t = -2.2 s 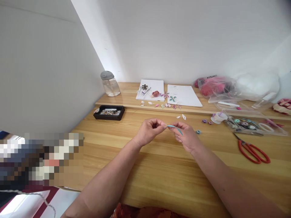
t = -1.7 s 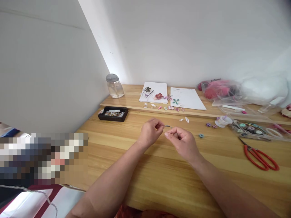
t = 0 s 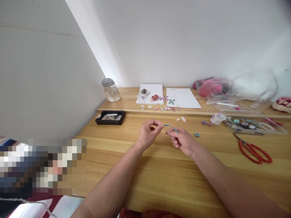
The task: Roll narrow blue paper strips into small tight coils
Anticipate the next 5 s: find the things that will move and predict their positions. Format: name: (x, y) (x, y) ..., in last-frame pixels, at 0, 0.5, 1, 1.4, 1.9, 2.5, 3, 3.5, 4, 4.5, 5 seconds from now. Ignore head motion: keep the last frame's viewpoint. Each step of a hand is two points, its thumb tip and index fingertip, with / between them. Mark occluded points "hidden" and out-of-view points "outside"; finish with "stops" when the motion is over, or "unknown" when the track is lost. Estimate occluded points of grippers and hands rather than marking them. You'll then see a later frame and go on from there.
narrow blue paper strip: (170, 126) (170, 125) (168, 127) (175, 133) (173, 137) (175, 137) (175, 138) (177, 137) (185, 131) (186, 130) (184, 133)
left hand: (163, 125)/(162, 126) (163, 125)/(162, 126) (166, 127)/(163, 128) (170, 131)/(166, 132) (174, 136)/(170, 137) (177, 137)/(172, 138) (177, 138)/(173, 138) (177, 136)/(174, 137) (187, 137)/(182, 133) (188, 136)/(184, 134) (185, 135)/(181, 137)
right hand: (166, 132)/(172, 135) (164, 136)/(167, 139) (168, 128)/(168, 122) (187, 126)/(185, 130) (176, 135)/(173, 136) (178, 138)/(176, 139) (178, 138)/(177, 140) (181, 137)/(178, 139) (189, 132)/(186, 133) (191, 131)/(189, 135) (189, 135)/(186, 136)

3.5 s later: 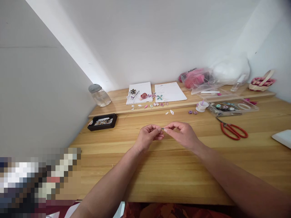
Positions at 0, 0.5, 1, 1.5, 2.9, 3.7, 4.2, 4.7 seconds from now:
narrow blue paper strip: (163, 129) (168, 122) (170, 121) (169, 125) (169, 126) (169, 124) (169, 128) (169, 125)
left hand: (162, 129)/(161, 130) (170, 127)/(167, 125) (172, 126)/(170, 125) (169, 126)/(168, 129) (168, 126)/(166, 129) (170, 130)/(171, 129) (166, 126)/(165, 128) (169, 126)/(166, 126)
right hand: (167, 129)/(165, 131) (172, 123)/(170, 125) (174, 122)/(173, 125) (173, 125)/(171, 127) (170, 125)/(170, 127) (173, 124)/(171, 126) (173, 128)/(171, 130) (171, 125)/(171, 127)

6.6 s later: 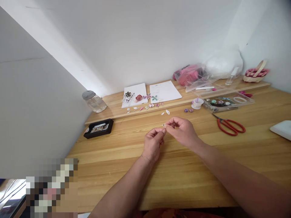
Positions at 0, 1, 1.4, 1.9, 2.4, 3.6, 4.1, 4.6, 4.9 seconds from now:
left hand: (166, 130)/(165, 131) (162, 128)/(161, 130) (162, 128)/(161, 132) (165, 129)/(164, 132) (162, 128)/(161, 131) (163, 129)/(163, 131) (161, 127)/(159, 130) (160, 127)/(159, 129) (163, 128)/(161, 130)
right hand: (167, 126)/(167, 127) (165, 128)/(165, 130) (164, 126)/(165, 128) (168, 126)/(167, 127) (166, 129)/(166, 131) (166, 127)/(165, 129) (163, 131)/(163, 132) (163, 130)/(162, 130) (164, 127)/(164, 128)

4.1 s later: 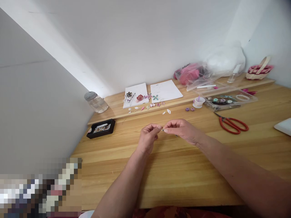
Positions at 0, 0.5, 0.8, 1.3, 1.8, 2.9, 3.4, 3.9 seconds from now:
narrow blue paper strip: (163, 129) (162, 128) (163, 126) (165, 125) (165, 127) (163, 128) (166, 124) (166, 130)
right hand: (165, 130)/(164, 131) (164, 129)/(164, 130) (165, 126)/(165, 127) (169, 125)/(167, 126) (167, 128)/(167, 129) (165, 129)/(165, 130) (168, 125)/(167, 125) (168, 131)/(168, 132)

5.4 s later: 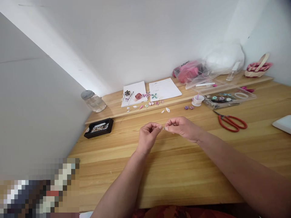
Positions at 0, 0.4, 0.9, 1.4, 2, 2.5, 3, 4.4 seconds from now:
narrow blue paper strip: (164, 128) (163, 124) (168, 124) (163, 127) (165, 123) (164, 128) (162, 127) (162, 124)
right hand: (165, 129)/(167, 130) (164, 124)/(169, 127) (167, 125)/(167, 125) (165, 127)/(166, 129) (168, 124)/(167, 124) (166, 129)/(166, 131) (163, 127)/(163, 128) (163, 124)/(165, 127)

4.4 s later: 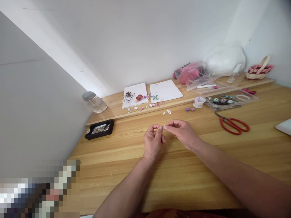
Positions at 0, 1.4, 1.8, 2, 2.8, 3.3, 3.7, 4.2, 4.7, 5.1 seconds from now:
left hand: (162, 126)/(161, 128) (166, 128)/(165, 127) (165, 129)/(164, 130) (164, 128)/(164, 131) (167, 129)/(165, 131) (163, 128)/(162, 130) (164, 128)/(162, 130) (167, 129)/(165, 130) (164, 128)/(163, 130) (164, 128)/(162, 130)
right hand: (165, 126)/(167, 129) (169, 125)/(167, 126) (170, 127)/(167, 130) (169, 130)/(167, 132) (168, 126)/(169, 127) (169, 130)/(168, 132) (166, 128)/(167, 129) stops

